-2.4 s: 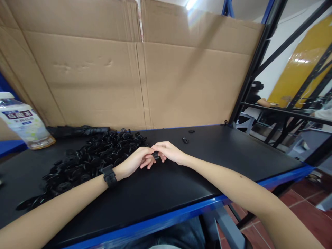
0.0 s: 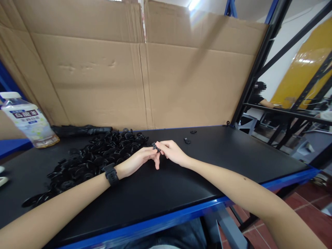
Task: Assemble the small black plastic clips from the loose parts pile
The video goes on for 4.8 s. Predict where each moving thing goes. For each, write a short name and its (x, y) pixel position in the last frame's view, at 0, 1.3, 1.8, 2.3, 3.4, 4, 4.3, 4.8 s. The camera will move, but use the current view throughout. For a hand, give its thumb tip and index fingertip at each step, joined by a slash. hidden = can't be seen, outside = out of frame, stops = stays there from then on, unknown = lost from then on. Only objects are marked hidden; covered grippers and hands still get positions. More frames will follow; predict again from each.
small black plastic clip: (156, 147) (156, 143) (159, 150) (156, 153) (158, 154) (167, 134) (183, 133) hidden
left hand: (159, 149)/(162, 158) (156, 145)/(160, 156) (157, 146)/(159, 156) (156, 146)/(159, 153) (155, 141)/(154, 156) (154, 141)/(156, 159) (157, 143)/(157, 159) (159, 144)/(157, 160)
right hand: (156, 143)/(159, 155) (157, 142)/(161, 149) (156, 143)/(159, 154) (155, 143)/(160, 154) (156, 143)/(160, 150) (167, 136)/(165, 142) (181, 134)/(179, 133) (167, 136)/(165, 135)

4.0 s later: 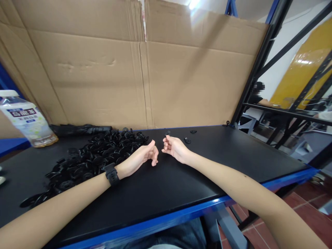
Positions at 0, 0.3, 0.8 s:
small black plastic clip: (168, 133) (184, 133) hidden
left hand: (154, 141)/(156, 158) (158, 143)/(157, 159) (160, 144)/(158, 160)
right hand: (167, 135)/(165, 141) (181, 133)/(179, 133) (167, 135)/(165, 135)

